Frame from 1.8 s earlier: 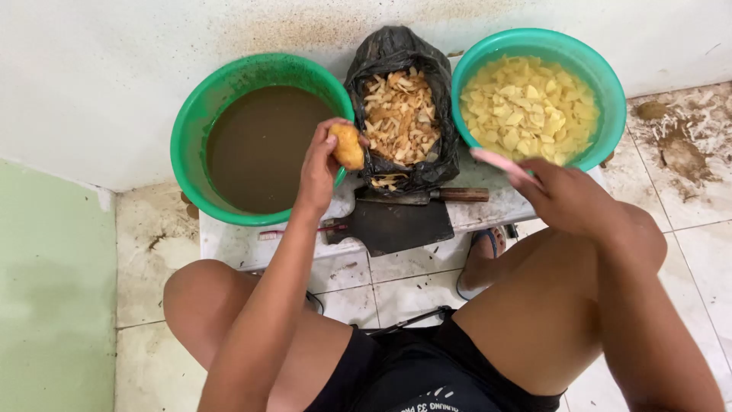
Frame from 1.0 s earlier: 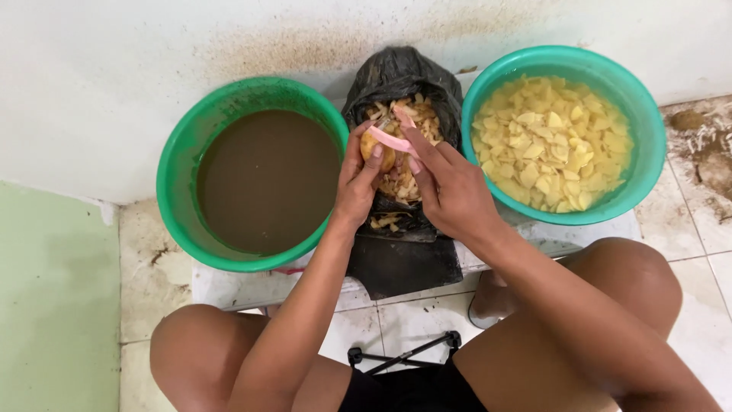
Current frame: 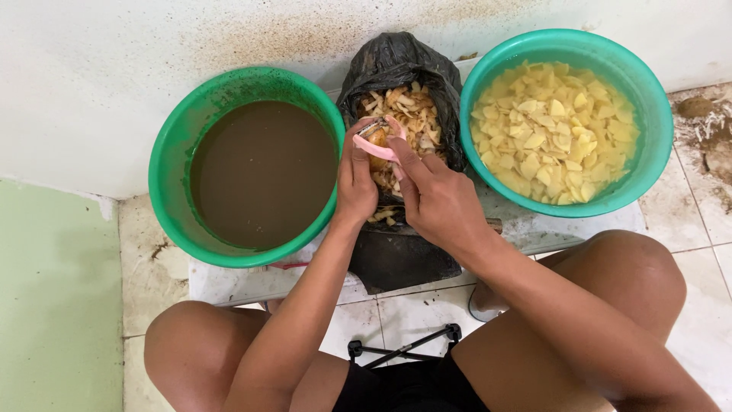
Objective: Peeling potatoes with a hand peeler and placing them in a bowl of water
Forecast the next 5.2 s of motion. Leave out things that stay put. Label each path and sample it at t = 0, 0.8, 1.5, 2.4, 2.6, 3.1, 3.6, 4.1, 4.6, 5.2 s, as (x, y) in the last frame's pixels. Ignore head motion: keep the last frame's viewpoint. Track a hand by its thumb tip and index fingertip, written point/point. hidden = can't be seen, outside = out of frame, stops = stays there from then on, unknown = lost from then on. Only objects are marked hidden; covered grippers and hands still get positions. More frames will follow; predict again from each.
potato: (376, 150) (376, 150) (372, 158) (369, 156) (367, 155) (357, 138) (366, 141) (327, 127) (358, 136) (370, 143)
pink hand peeler: (389, 150) (386, 152) (388, 155) (381, 158) (381, 158) (379, 161) (389, 157) (398, 175) (431, 133) (387, 146)
left hand: (353, 141)/(369, 118) (354, 143)/(366, 121) (346, 151)/(364, 145) (340, 145)/(363, 148) (335, 142)/(364, 144) (326, 126)/(366, 134) (347, 128)/(363, 122) (299, 117)/(329, 113) (333, 123)/(362, 110) (343, 130)/(367, 113)
right hand: (402, 169)/(390, 135) (398, 174)/(388, 135) (398, 174)/(388, 139) (392, 179)/(383, 144) (394, 179)/(384, 143) (395, 182)/(382, 145) (399, 176)/(389, 143) (404, 192)/(393, 165) (444, 158)/(431, 122) (398, 165)/(387, 128)

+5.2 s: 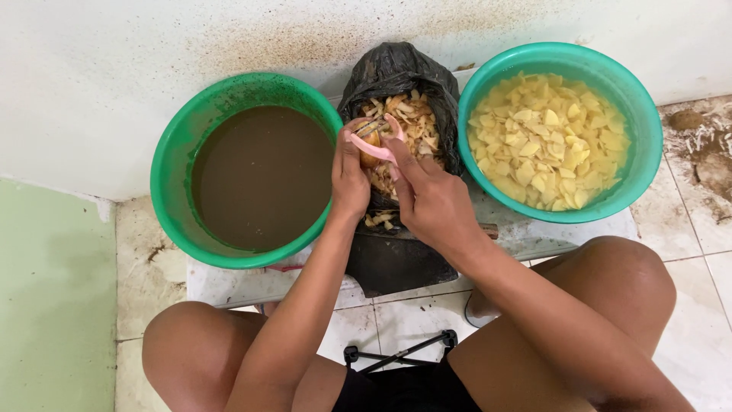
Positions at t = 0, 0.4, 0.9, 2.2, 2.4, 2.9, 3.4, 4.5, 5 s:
potato: (369, 148) (353, 132) (358, 136) (367, 150) (368, 151) (320, 133) (361, 140) (370, 140) (370, 139)
pink hand peeler: (387, 150) (382, 166) (383, 161) (403, 139) (389, 147) (387, 177) (438, 128) (391, 153) (392, 149)
left hand: (344, 134)/(367, 119) (332, 132)/(348, 118) (343, 122)/(363, 111) (342, 132)/(366, 124) (342, 131)/(370, 124) (284, 121)/(317, 113) (350, 128)/(356, 120) (347, 137)/(363, 122) (356, 124)/(366, 118)
right hand: (396, 169)/(387, 132) (391, 186)/(382, 154) (395, 179)/(385, 146) (410, 161)/(400, 132) (397, 163)/(388, 132) (394, 194)/(385, 168) (442, 153)/(439, 112) (403, 172)/(393, 134) (399, 173)/(392, 138)

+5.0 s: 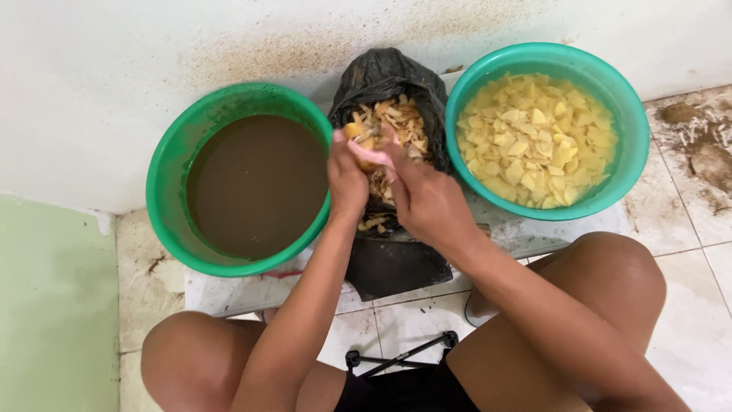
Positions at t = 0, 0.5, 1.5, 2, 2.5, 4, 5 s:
potato: (361, 145) (353, 136) (343, 133) (354, 145) (362, 148) (372, 140) (376, 134)
pink hand peeler: (383, 154) (418, 143) (418, 150) (420, 125) (410, 133) (390, 153) (394, 151)
left hand: (346, 131)/(358, 125) (327, 127)/(353, 111) (314, 126)/(335, 111) (343, 131)/(351, 121) (338, 129)/(367, 118) (347, 118)/(366, 126) (358, 120)/(374, 125)
right hand: (391, 178)/(382, 144) (431, 163)/(416, 131) (431, 171)/(415, 140) (439, 158)/(418, 124) (420, 154)/(420, 113) (397, 174)/(391, 138) (402, 172)/(397, 140)

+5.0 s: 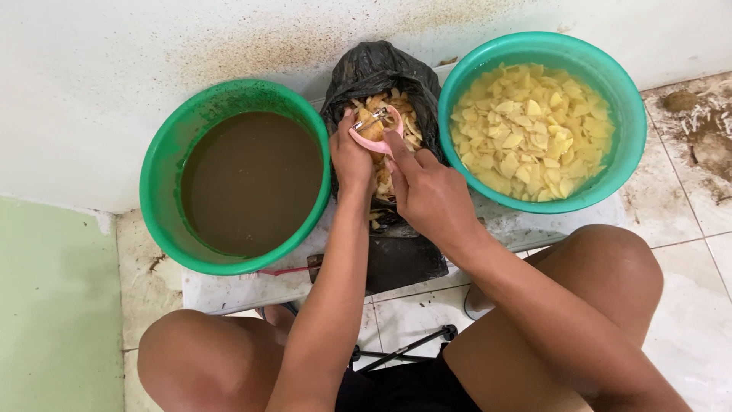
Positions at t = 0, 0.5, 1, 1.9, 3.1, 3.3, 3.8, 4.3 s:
potato: (368, 128) (329, 118) (352, 124) (372, 120) (368, 127) (369, 127) (374, 123) (370, 119)
pink hand peeler: (384, 144) (400, 165) (401, 134) (388, 134) (388, 145) (387, 146) (394, 142) (395, 141)
left hand: (349, 114)/(365, 119) (299, 99)/(334, 104) (321, 98)/(355, 102) (346, 105)/(368, 94) (349, 106)/(371, 115) (353, 106)/(374, 110) (355, 116)/(372, 114) (346, 108)/(367, 111)
right hand: (393, 166)/(387, 133) (410, 190)/(394, 159) (411, 158)/(400, 130) (398, 156)/(387, 119) (401, 166)/(389, 133) (401, 166)/(387, 135) (406, 165)/(396, 135) (410, 158)/(394, 127)

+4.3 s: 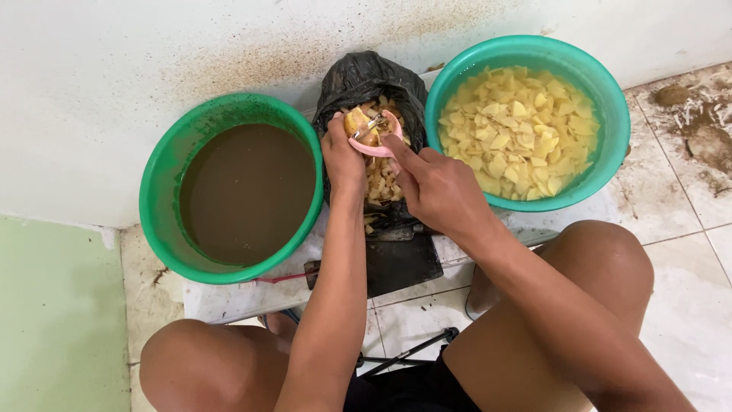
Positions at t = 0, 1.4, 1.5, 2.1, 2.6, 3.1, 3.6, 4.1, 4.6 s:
potato: (361, 127) (363, 140) (368, 140) (353, 120) (357, 124) (333, 122) (353, 126) (330, 123) (341, 135)
pink hand peeler: (384, 148) (381, 133) (377, 136) (377, 146) (376, 144) (403, 157) (387, 141) (382, 168) (412, 132)
left hand: (337, 117)/(358, 120) (332, 121)/(367, 134) (336, 133)/(358, 132) (331, 115)/(358, 109) (332, 115)/(364, 108) (298, 106)/(333, 98) (321, 119)/(345, 105) (297, 123)/(316, 108) (338, 124)/(331, 104)
right hand: (399, 163)/(383, 134) (393, 150)/(384, 117) (391, 154)/(379, 120) (389, 166)/(379, 137) (385, 163)/(374, 134) (418, 172)/(400, 152) (398, 158)/(386, 128) (396, 178)/(381, 154) (423, 160)/(406, 118)

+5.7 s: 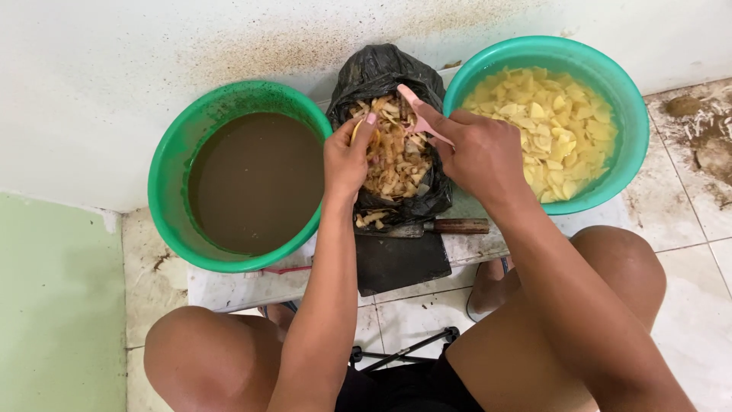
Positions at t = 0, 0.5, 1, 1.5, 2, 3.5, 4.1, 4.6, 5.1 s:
potato: (366, 133) (366, 132) (374, 135) (380, 131) (381, 129) (340, 116) (372, 133) (368, 123) (373, 130)
pink hand peeler: (421, 120) (413, 120) (390, 133) (394, 140) (397, 142) (392, 158) (415, 124) (392, 141) (393, 138)
left hand: (372, 121)/(377, 122) (351, 120)/(368, 108) (349, 119)/(375, 114) (352, 122)/(375, 117) (353, 123)/(374, 120) (320, 107)/(341, 106) (347, 110)/(374, 110) (344, 114)/(371, 104) (354, 108)/(369, 104)
right hand: (437, 139)/(414, 103) (421, 137)/(424, 107) (405, 150)/(395, 125) (408, 163)/(396, 130) (411, 163)/(397, 133) (407, 175)/(391, 151) (426, 141)/(417, 119) (405, 165)/(397, 139) (410, 160)/(398, 129)

